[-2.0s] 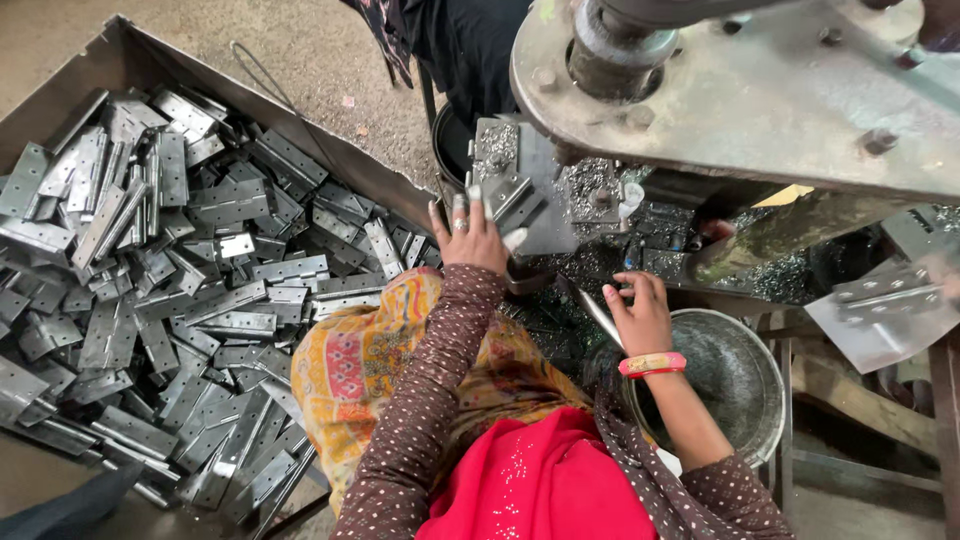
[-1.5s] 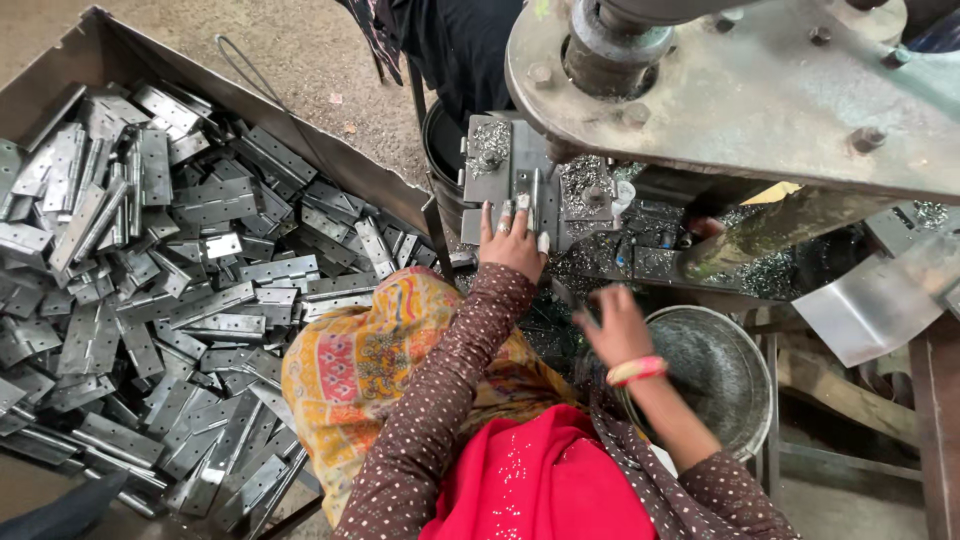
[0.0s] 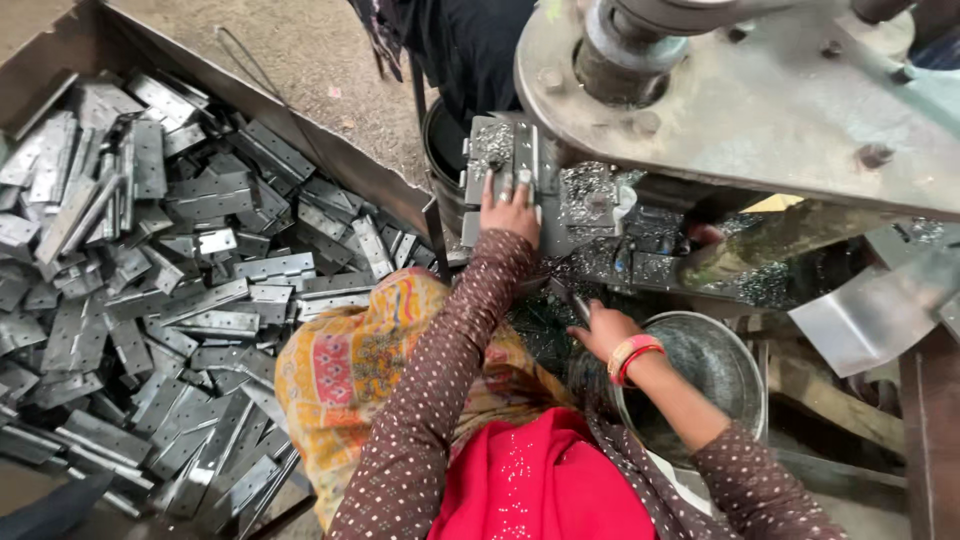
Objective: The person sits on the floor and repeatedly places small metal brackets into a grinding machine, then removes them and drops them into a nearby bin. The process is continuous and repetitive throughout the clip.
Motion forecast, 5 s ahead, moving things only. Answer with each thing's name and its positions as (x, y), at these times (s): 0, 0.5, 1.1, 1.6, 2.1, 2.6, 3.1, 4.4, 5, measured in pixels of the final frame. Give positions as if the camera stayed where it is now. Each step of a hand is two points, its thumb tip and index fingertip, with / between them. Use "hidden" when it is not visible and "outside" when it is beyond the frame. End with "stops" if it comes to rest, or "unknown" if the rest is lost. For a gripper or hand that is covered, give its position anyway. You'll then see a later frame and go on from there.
metal lever handle: (581, 307) (570, 322) (580, 304) (581, 307) (582, 308) (581, 311) (585, 315) (566, 327) (586, 310)
steel hinge: hidden hidden hidden (341, 251) (513, 216) (537, 211) (540, 211) (535, 166) (541, 254)
left hand: (531, 232)/(532, 221) (528, 204)/(530, 185) (350, 269)/(346, 233) (337, 260)/(335, 241) (496, 274)/(485, 229) (539, 252)/(525, 241) (535, 256)/(525, 247) (534, 214)/(532, 202) (540, 274)/(537, 251)
right hand: (579, 340)/(598, 327) (571, 348)/(592, 344) (579, 328)/(599, 313) (577, 331)/(598, 311) (573, 328)/(596, 315) (576, 329)/(597, 320) (586, 342)/(605, 324) (572, 348)/(590, 339) (587, 308)/(606, 285)

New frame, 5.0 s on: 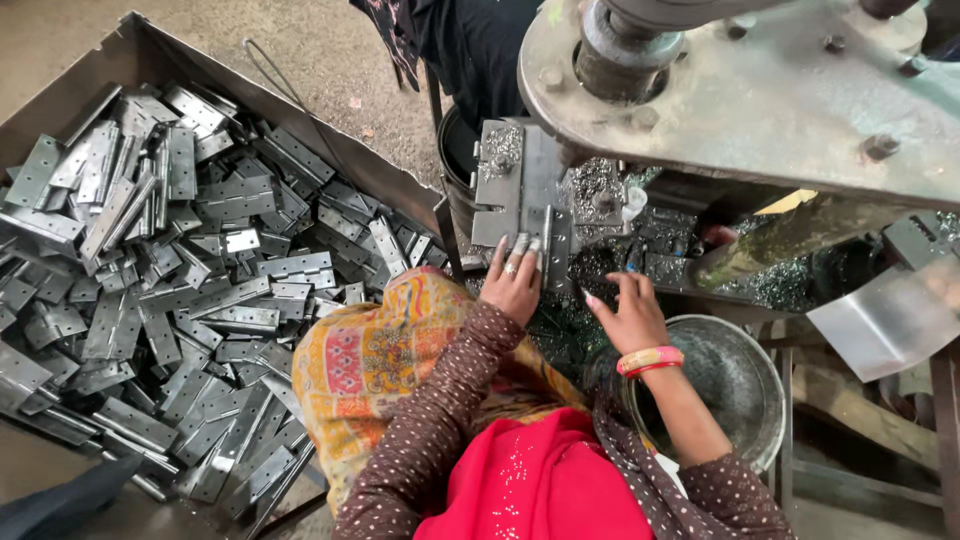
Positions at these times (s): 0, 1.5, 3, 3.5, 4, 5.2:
metal lever handle: (591, 305) (574, 320) (584, 330) (592, 314) (594, 313) (581, 314)
steel hinge: (546, 247) (539, 208) (547, 159) stops
steel hinge: hidden hidden hidden (329, 226) (320, 249) (547, 211)
left hand: (544, 267)/(541, 244) (539, 256)/(528, 248) (547, 216)/(543, 214) (345, 244)/(349, 224) (340, 254)/(322, 249) (550, 262)/(535, 254)
right hand: (592, 302)/(612, 280) (574, 356)/(596, 330) (581, 353)/(601, 349) (587, 337)/(613, 330) (593, 340)/(615, 326) (582, 337)/(602, 328)

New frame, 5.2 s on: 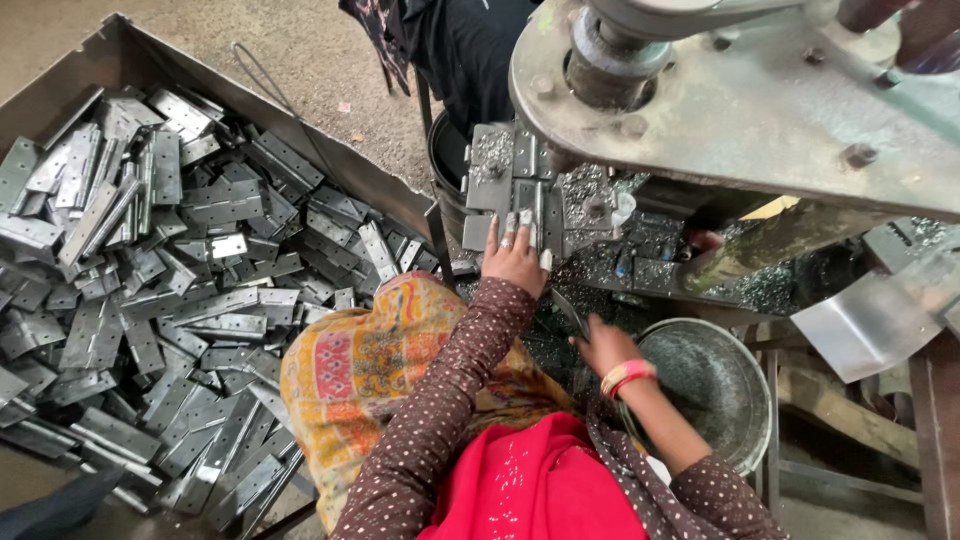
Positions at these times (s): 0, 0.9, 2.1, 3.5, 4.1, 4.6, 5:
steel hinge: (537, 214) (537, 213) (534, 164) (541, 249) (513, 220) (535, 210) (535, 216)
left hand: (540, 265)/(526, 256) (532, 256)/(528, 242) (532, 218)/(528, 215) (541, 279)/(540, 268) (496, 239)/(486, 220) (547, 240)/(525, 228) (534, 248)/(525, 243)
right hand: (572, 340)/(593, 330) (580, 337)/(598, 326) (577, 342)/(598, 334) (586, 308)/(603, 286) (586, 309)/(599, 293) (583, 316)/(600, 301) (567, 352)/(591, 325)

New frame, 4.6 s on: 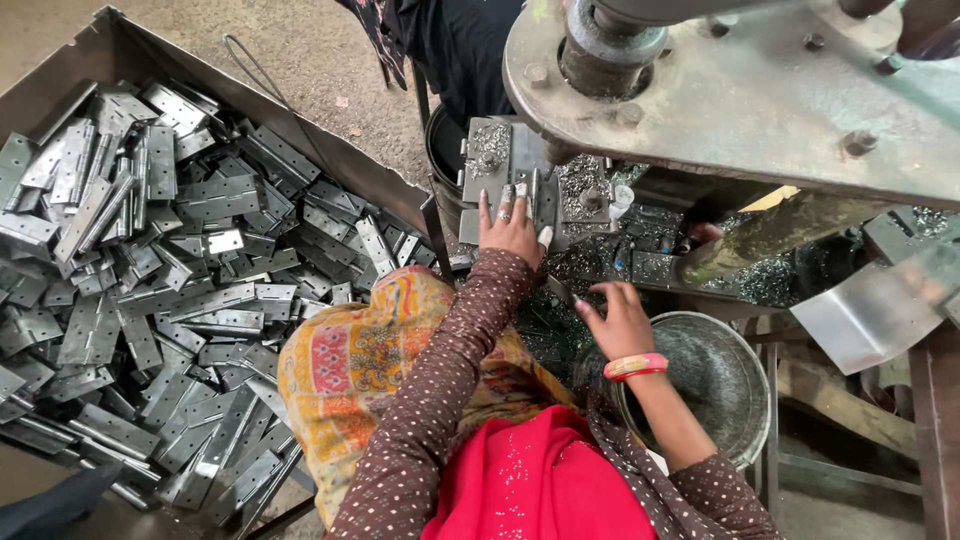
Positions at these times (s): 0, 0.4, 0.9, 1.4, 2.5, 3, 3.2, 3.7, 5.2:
metal lever handle: (571, 300) (569, 320) (572, 317) (570, 317) (588, 303) (589, 309) (590, 308) (583, 310) (566, 319)
steel hinge: (534, 201) (534, 207) (533, 186) (533, 163) (530, 158) (530, 158) (530, 158) (530, 158) hidden
steel hinge: hidden hidden hidden hidden (269, 261) (290, 267) (272, 253) (499, 206) (526, 183)
left hand: (547, 232)/(524, 220) (533, 240)/(524, 236) (531, 248)/(524, 243) (532, 237)/(535, 218) (297, 289)/(301, 271) (298, 295)/(300, 284) (304, 271)/(290, 264) (514, 263)/(521, 236) (528, 231)/(516, 222)
right hand: (583, 308)/(599, 293) (566, 345)/(590, 318) (571, 341)/(589, 326) (567, 343)/(588, 330) (584, 329)/(608, 320) (587, 334)/(607, 321) (587, 332)/(608, 319) (574, 326)/(595, 313) (565, 340)/(586, 332)

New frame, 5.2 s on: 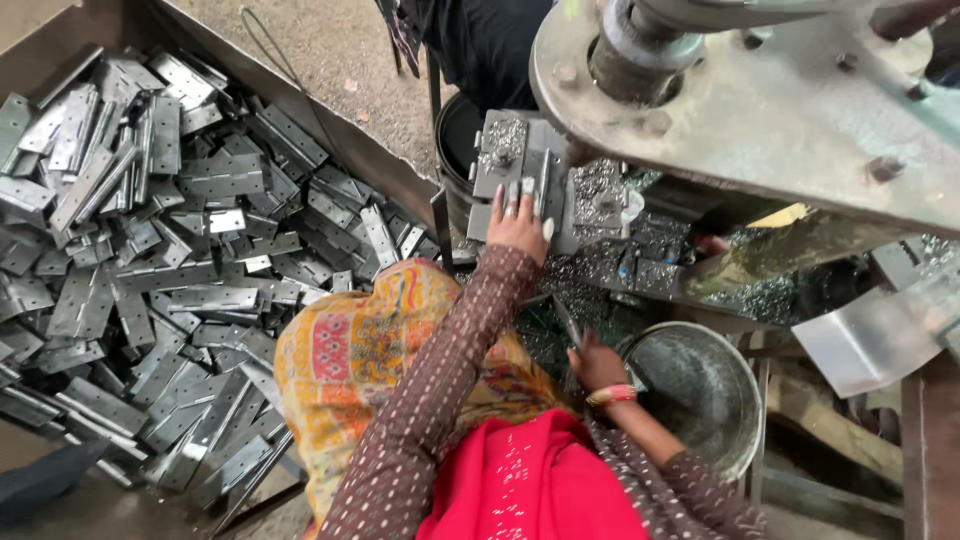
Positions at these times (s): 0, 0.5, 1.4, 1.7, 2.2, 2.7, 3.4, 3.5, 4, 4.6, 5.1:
metal lever handle: (569, 324) (571, 328) (584, 323) (591, 331) (585, 331) (590, 327) (584, 312) (572, 318) (581, 324) (570, 332) (592, 313)
steel hinge: (542, 185) (551, 172) (544, 173) (548, 269) (516, 240) (549, 233) (545, 191) (544, 190) (548, 177) (546, 162) (549, 160)
left hand: (539, 233)/(527, 224) (548, 235)/(541, 230) (535, 248)/(536, 229) (554, 305)/(550, 282) (563, 253)/(556, 232) (558, 271)/(532, 260) (539, 238)/(530, 233) (540, 233)/(530, 228) (545, 231)/(536, 225) (537, 212)/(535, 211) (432, 210)/(430, 199)
right hand: (567, 344)/(588, 338) (570, 351)/(592, 341) (582, 331)/(601, 314) (596, 323)/(610, 302) (595, 324)/(607, 307) (595, 316)/(604, 300) (578, 343)/(600, 326) (570, 347)/(592, 338) (572, 345)/(596, 334) (570, 351)/(590, 344) (584, 339)/(608, 330)

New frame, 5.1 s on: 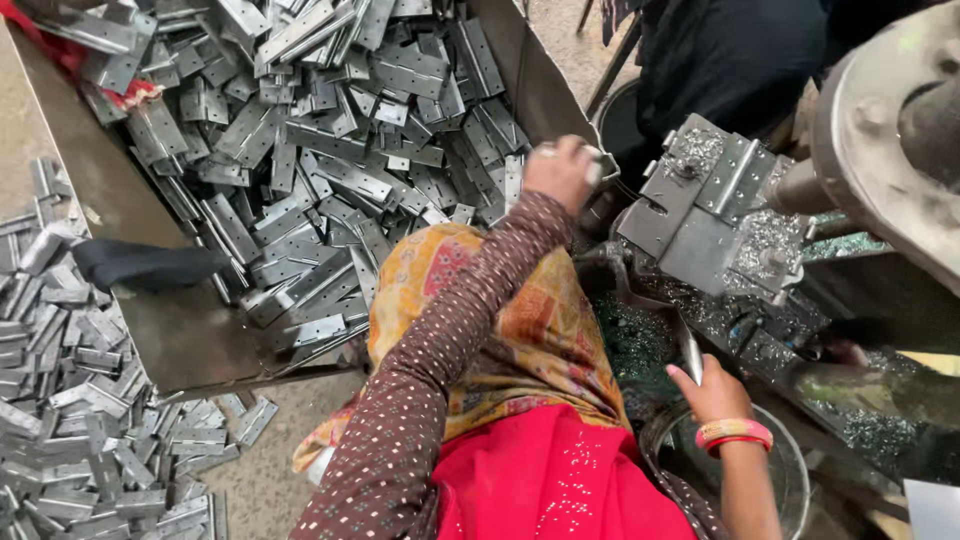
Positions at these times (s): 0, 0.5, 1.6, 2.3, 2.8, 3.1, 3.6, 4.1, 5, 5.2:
metal lever handle: (689, 349) (685, 350) (684, 352) (680, 354) (681, 350) (680, 350) (678, 350) (646, 355) (649, 355) (653, 350)
steel hinge: (513, 181) (504, 184) (502, 185) (669, 228) (663, 203) (668, 233) (695, 250) (695, 235) (722, 191) (722, 196)
left hand: (582, 182)/(584, 170) (511, 193)/(502, 173) (509, 196)/(510, 179) (628, 246)/(641, 233) (619, 237)/(628, 217) (639, 275)/(625, 250) (675, 295)/(660, 275) (670, 279)/(658, 259) (687, 257)/(671, 252) (681, 256)/(679, 250)
right hand: (670, 370)/(696, 373) (670, 372)/(692, 373) (667, 374)/(695, 378) (664, 367)/(690, 368) (664, 368)/(689, 370) (662, 367)/(689, 369) (662, 368)/(691, 368) (632, 382)/(659, 384) (638, 377)/(662, 375) (643, 377)/(667, 374)

